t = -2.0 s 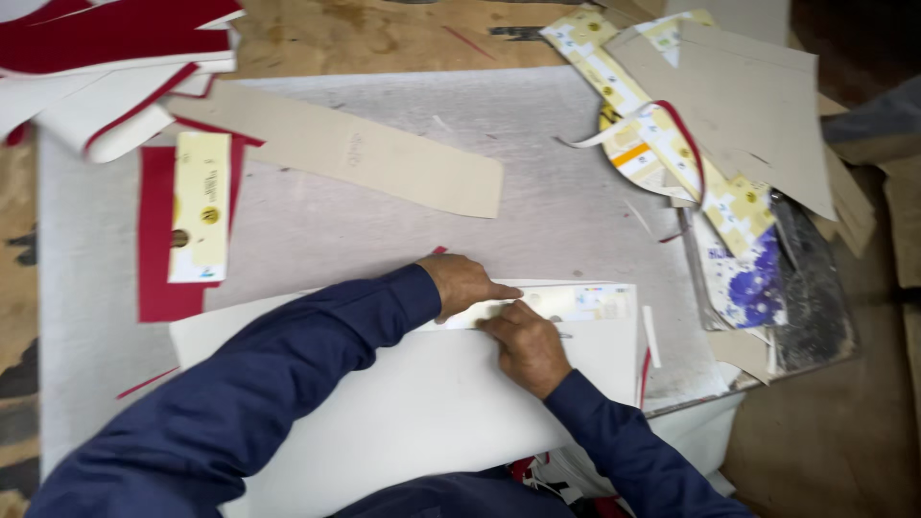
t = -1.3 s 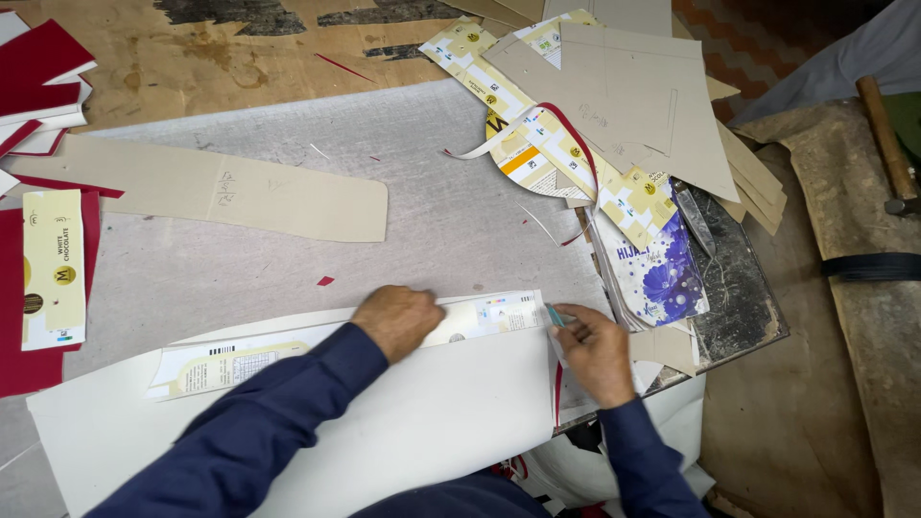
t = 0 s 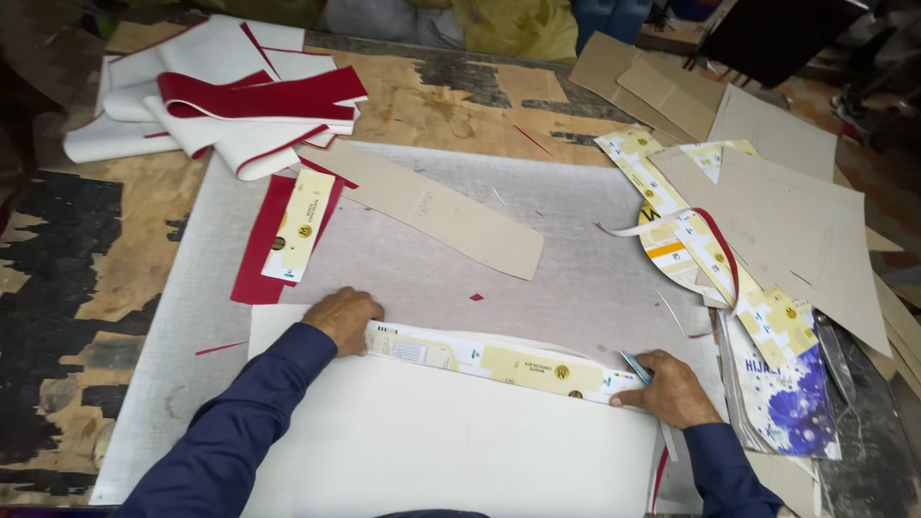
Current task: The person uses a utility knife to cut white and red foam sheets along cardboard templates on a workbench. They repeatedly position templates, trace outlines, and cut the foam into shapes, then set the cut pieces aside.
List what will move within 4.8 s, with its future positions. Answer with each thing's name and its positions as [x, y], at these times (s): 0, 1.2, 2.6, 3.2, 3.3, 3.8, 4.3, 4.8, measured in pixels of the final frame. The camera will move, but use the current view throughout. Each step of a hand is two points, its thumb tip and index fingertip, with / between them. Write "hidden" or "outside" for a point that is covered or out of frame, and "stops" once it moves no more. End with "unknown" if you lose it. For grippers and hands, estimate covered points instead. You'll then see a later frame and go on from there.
teal utility knife: [636, 368] [712, 297] [722, 296] [632, 365] [559, 378] [392, 252] [655, 420] [679, 458]
large white foam sheet: [453, 443] [447, 455] [465, 444] [433, 431] [425, 434] [392, 437] [445, 439] [463, 446]
narrow cardboard template with printed back: [497, 366] [500, 345] [524, 300] stops
red and white foam strip: [504, 345] [578, 314] [531, 289] [553, 269] stops
long thin white foam offcut: hidden [426, 274] [426, 274] [426, 274] [426, 274] [375, 280] [436, 272] [436, 272]
left hand: [361, 351]/[378, 320] [363, 370]/[368, 344] [360, 296]/[369, 288] [337, 339]/[319, 312] [325, 345]/[312, 335] [340, 334]/[303, 301] [320, 332]/[282, 311] [302, 338]/[287, 339]
right hand: [614, 406]/[636, 366] [716, 310]/[701, 299] [718, 308]/[707, 300] [600, 370]/[618, 353] [537, 380]/[539, 365] [407, 259]/[393, 250] [610, 446]/[656, 417] [649, 459]/[666, 457]

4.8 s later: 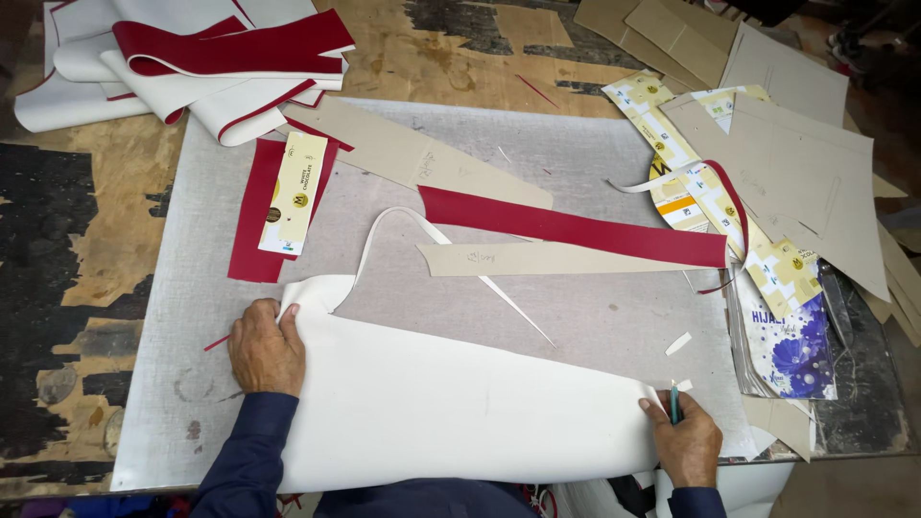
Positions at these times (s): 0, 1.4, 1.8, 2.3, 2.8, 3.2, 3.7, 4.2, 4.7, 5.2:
teal utility knife: [673, 404] [422, 392] [577, 403] [687, 354] [631, 370] [633, 369] [629, 367] [716, 381] [642, 346] [646, 416]
large white foam sheet: [468, 406] [442, 413] stops
narrow cardboard template with printed back: [561, 259] [438, 349] [473, 353] [483, 340] [493, 331] [485, 332] [487, 333] [479, 332] [457, 330] [461, 330]
left hand: [295, 308]/[279, 310] [183, 301]/[199, 301] [331, 372]/[340, 323] [335, 356]/[337, 328] [332, 336]/[336, 312] [330, 343]/[336, 318] [328, 344]/[333, 320] [333, 344]/[331, 317] [579, 347]/[617, 340] [570, 352]/[608, 342]
right hand: [645, 406]/[660, 404] [423, 409]/[424, 366] [574, 399]/[567, 373] [666, 346]/[672, 333] [614, 359]/[625, 348] [616, 362]/[633, 352] [616, 362]/[631, 352] [698, 376]/[710, 375] [632, 354]/[641, 328] [642, 413]/[644, 392]

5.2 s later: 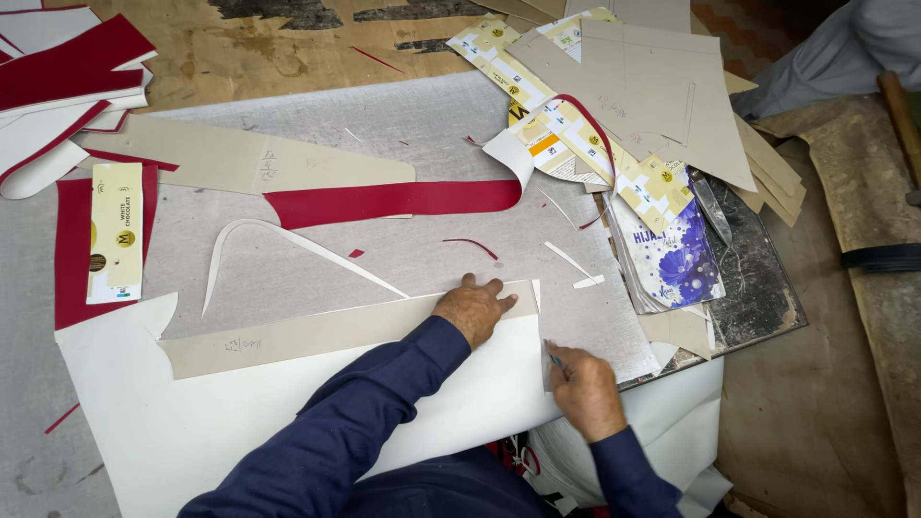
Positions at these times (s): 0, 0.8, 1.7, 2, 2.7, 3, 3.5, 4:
teal utility knife: [557, 361] [517, 317] [483, 246] [170, 353] [87, 304] [53, 289] [104, 356] [127, 345]
narrow cardboard template with printed back: [345, 328] [393, 315] [368, 322] [364, 323] [357, 332] [354, 332] [377, 309] [413, 321]
left hand: [478, 318]/[514, 298] [267, 375]/[265, 353] [274, 376]/[276, 350] [276, 380]/[276, 356] [269, 384]/[268, 361] [275, 385]/[271, 362] [280, 384]/[280, 377] [300, 389]/[297, 388]
right hand: [552, 360]/[551, 338] [507, 315]/[521, 298] [485, 248]/[483, 238] [245, 335]/[201, 351] [192, 343]/[179, 368] [175, 332]/[168, 339] [180, 341]/[158, 332] [196, 339]/[193, 340]

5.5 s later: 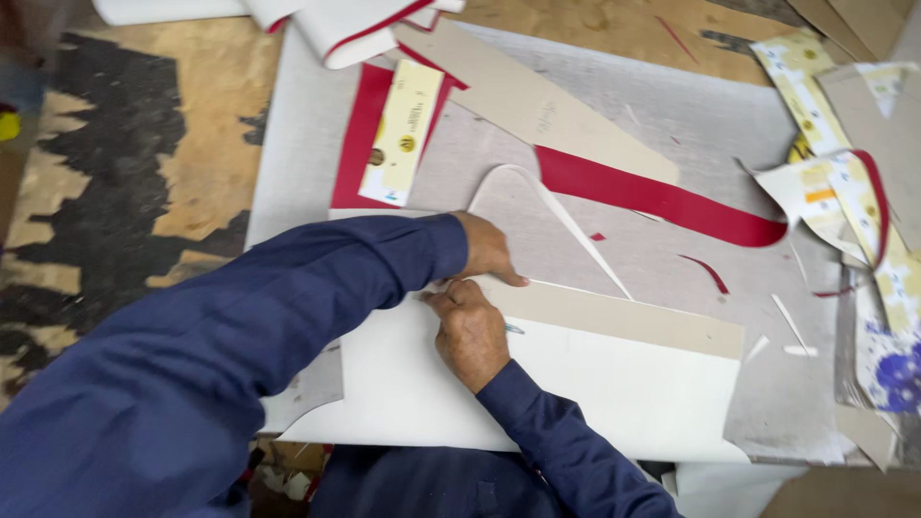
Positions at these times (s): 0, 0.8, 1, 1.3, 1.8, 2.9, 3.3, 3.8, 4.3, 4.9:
teal utility knife: [511, 328] [722, 355] [776, 365] [863, 351] stops
large white foam sheet: [576, 381] [576, 381] [576, 381] [576, 381] [551, 384] [570, 389] stops
narrow cardboard template with printed back: [590, 312] [563, 311] [576, 310] [562, 392] [608, 368] [595, 330] [599, 329] [632, 344] [531, 303] [594, 327]
red and white foam strip: [669, 203] [669, 203] [669, 203] [669, 203] [669, 203] [669, 203] [589, 173] [660, 260] [479, 157] [347, 8]
red and white foam strip: hidden hidden hidden [558, 304] [592, 283] [611, 230] [663, 199] [653, 285] [508, 94] outside
left hand: [515, 291]/[509, 281] [473, 281]/[500, 285] [460, 278]/[501, 285] [459, 348]/[511, 320] [481, 297]/[477, 274] [555, 356]/[543, 319] [556, 357]/[547, 319] [617, 407]/[555, 285] [453, 40]/[458, 25] [470, 241]/[451, 188]
right hand: [454, 312]/[431, 295] [709, 360]/[699, 357] [770, 372]/[757, 360] [678, 320]/[679, 293] [681, 283]/[686, 264] [682, 228]/[690, 209] [686, 229]/[690, 206] [671, 285]/[676, 226] [533, 338]/[552, 312] [626, 372]/[635, 330]

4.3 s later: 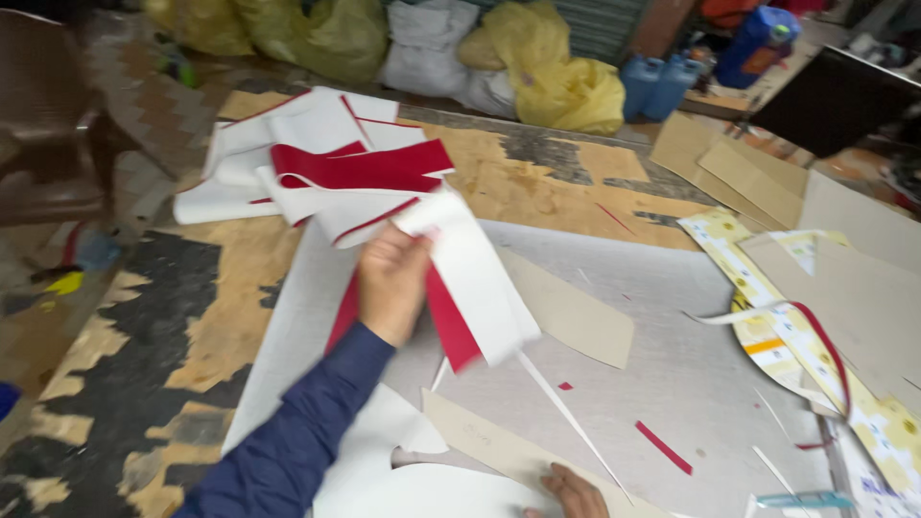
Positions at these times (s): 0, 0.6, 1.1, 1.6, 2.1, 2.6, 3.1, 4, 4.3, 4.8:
large white foam sheet: [417, 482] [417, 482] outside outside outside outside outside [543, 503] [553, 496] outside
narrow cardboard template with printed back: [518, 458] [580, 486] [849, 309] [872, 380] stops
red and white foam strip: [449, 324] [357, 220] stops
red and white foam strip: [475, 273] [362, 195] stops
long thin white foam offcut: [547, 388] [547, 388] [547, 388] [547, 388] [559, 383] [622, 467] hidden hidden hidden hidden
left hand: [428, 241]/[431, 232] [446, 394]/[430, 347] [426, 508]/[410, 443] [427, 402]/[413, 369] [503, 358]/[489, 315] [532, 489]/[512, 413] [362, 476]/[304, 437] [394, 350]/[362, 327] [404, 360]/[368, 334] [457, 497]/[436, 444]
right hand: [521, 498]/[540, 467] outside/[620, 489] [901, 376]/outside [637, 458]/[642, 431] [589, 436]/[577, 426] [601, 420]/[602, 409] outside [572, 456]/[629, 419] outside outside

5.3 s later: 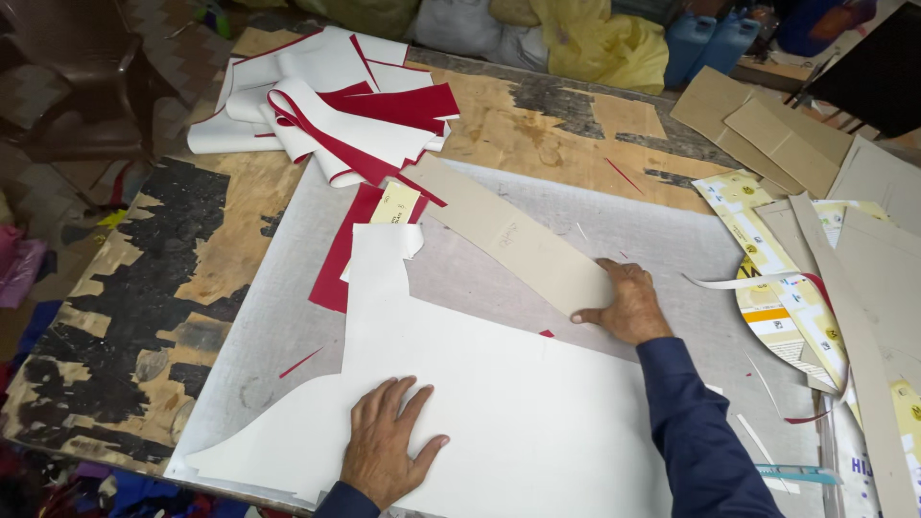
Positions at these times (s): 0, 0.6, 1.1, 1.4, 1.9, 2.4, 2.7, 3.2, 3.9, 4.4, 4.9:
teal utility knife: [792, 473] [792, 473] [792, 473] [792, 473] [792, 473] [792, 473] [792, 473] [792, 473] [792, 473] [765, 473] [704, 455]
wide cardboard template: [508, 237] [589, 314] [540, 387] [534, 381] [531, 374] [538, 373] [537, 373] [551, 378] [540, 375] stops
left hand: [443, 440]/[426, 388] [438, 438]/[389, 367] [403, 405]/[375, 311] [405, 398]/[412, 335] [409, 380]/[427, 323] [409, 377]/[434, 318] [407, 377]/[434, 317] [453, 372]/[462, 329] [579, 426]/[584, 392] [575, 421]/[596, 397] [593, 425]/[597, 391]
right hand: [578, 323]/[601, 264] [750, 380]/[763, 366] [670, 400]/[707, 383] [671, 460]/[686, 428] [682, 468]/[694, 439] [699, 461]/[693, 440] [697, 462]/[692, 444] [698, 462]/[693, 445] [715, 478]/[715, 444] [769, 487]/[755, 453] [703, 406]/[689, 379]

